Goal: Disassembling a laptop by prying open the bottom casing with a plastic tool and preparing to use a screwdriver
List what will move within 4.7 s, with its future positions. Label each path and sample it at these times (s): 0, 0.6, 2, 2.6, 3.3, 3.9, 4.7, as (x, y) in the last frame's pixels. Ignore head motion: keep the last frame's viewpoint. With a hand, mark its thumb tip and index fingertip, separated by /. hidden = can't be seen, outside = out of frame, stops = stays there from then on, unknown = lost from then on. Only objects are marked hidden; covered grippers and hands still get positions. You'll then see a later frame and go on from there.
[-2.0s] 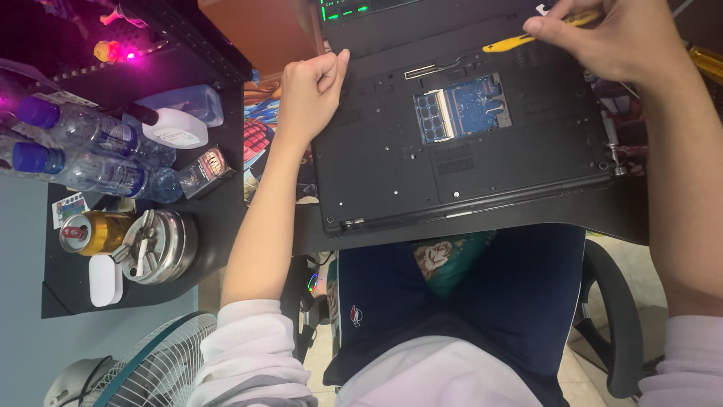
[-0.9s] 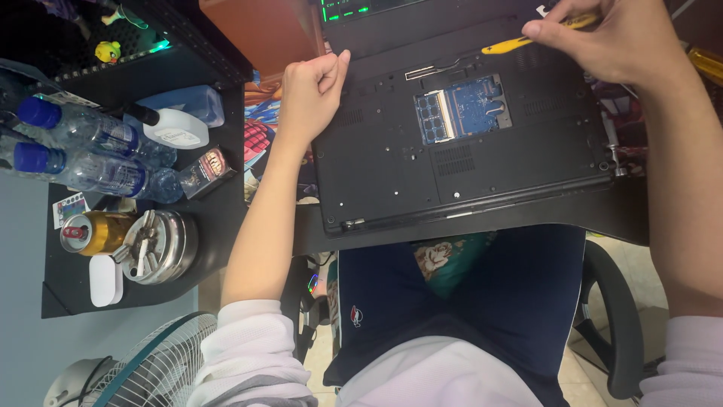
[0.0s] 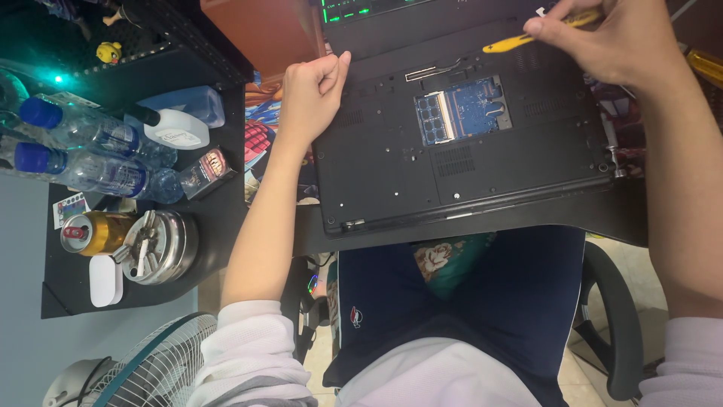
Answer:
small yellow-handled brush: (519, 41) (520, 39) (518, 41) (517, 41) (516, 43) (517, 41) (496, 41)
right hand: (527, 28)/(543, 30) (529, 23)/(543, 31) (527, 26)/(542, 31) (526, 26)/(539, 31) (524, 31)/(536, 35) (526, 27)/(536, 31) (506, 33)/(513, 38)

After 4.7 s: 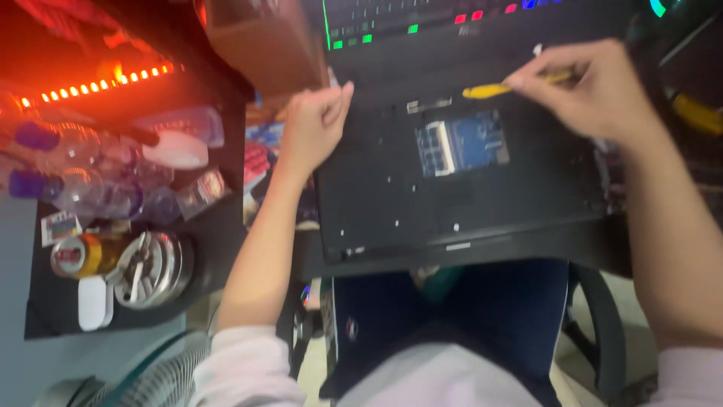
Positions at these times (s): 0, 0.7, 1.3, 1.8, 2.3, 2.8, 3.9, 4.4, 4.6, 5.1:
small yellow-handled brush: (498, 88) (487, 86) (489, 124) (496, 132) (526, 101) (524, 119) (510, 122) (524, 126) (507, 128) (551, 105)
left hand: (351, 92)/(318, 120) (352, 88)/(320, 114) (342, 121)/(310, 160) (353, 129)/(320, 156) (375, 172)/(338, 193) (353, 249)/(364, 205) (359, 226)/(366, 209) stops
right hand: (508, 82)/(514, 86) (501, 84)/(497, 81) (503, 121)/(500, 113) (509, 134)/(506, 129) (534, 100)/(541, 100) (541, 123)/(534, 116) (526, 123)/(519, 116) (535, 126)/(534, 121) (520, 129)/(515, 125) (569, 100)/(564, 101)

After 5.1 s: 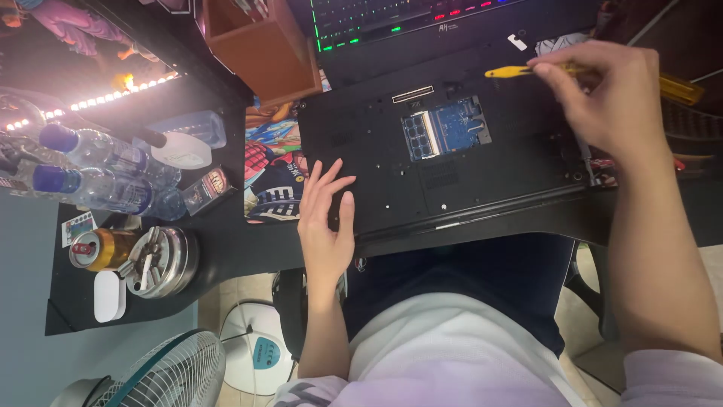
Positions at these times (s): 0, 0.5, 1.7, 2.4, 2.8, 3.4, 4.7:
small yellow-handled brush: (522, 71) (525, 70) (542, 54) (532, 70) (549, 80) (544, 88) (537, 104)
right hand: (537, 64)/(533, 66) (538, 69)/(537, 66) (549, 52)/(548, 49) (544, 73)/(543, 65) (564, 82)/(559, 85) (557, 95)/(556, 101) (549, 114)/(548, 119)

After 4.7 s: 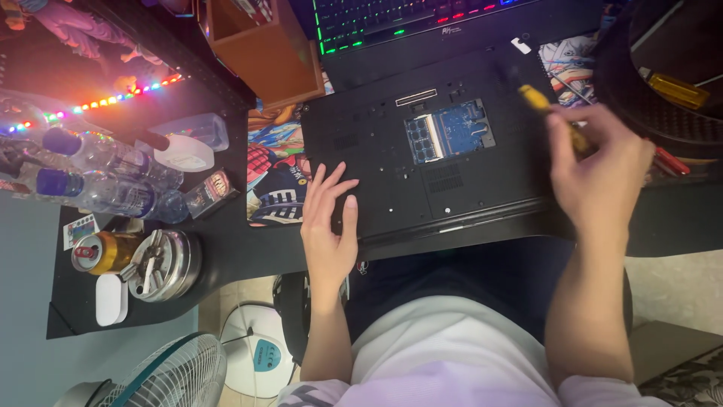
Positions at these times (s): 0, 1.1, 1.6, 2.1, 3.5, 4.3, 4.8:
small yellow-handled brush: (543, 107) (542, 85) (538, 78) (554, 80) (508, 126) (478, 141) (511, 123)
left hand: (349, 198)/(358, 185) (359, 209)/(372, 194) unknown
right hand: (555, 117)/(555, 122) (546, 97)/(546, 102) (541, 92)/(543, 95) (555, 99)/(557, 99) (513, 139)/(513, 143) (487, 150)/(487, 150) (521, 138)/(516, 140)

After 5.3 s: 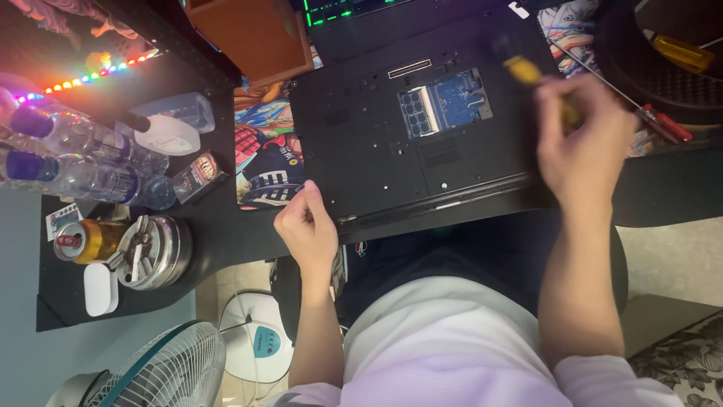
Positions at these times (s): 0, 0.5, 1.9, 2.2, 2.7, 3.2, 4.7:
small yellow-handled brush: (533, 80) (564, 75) (529, 121) (531, 147) (497, 130) (458, 149) (513, 121)
right hand: (543, 91)/(542, 96) (569, 92)/(567, 100) (537, 136)/(534, 134) (555, 146)/(552, 144) (513, 136)/(511, 136) (473, 160)/(471, 159) (522, 132)/(527, 134)

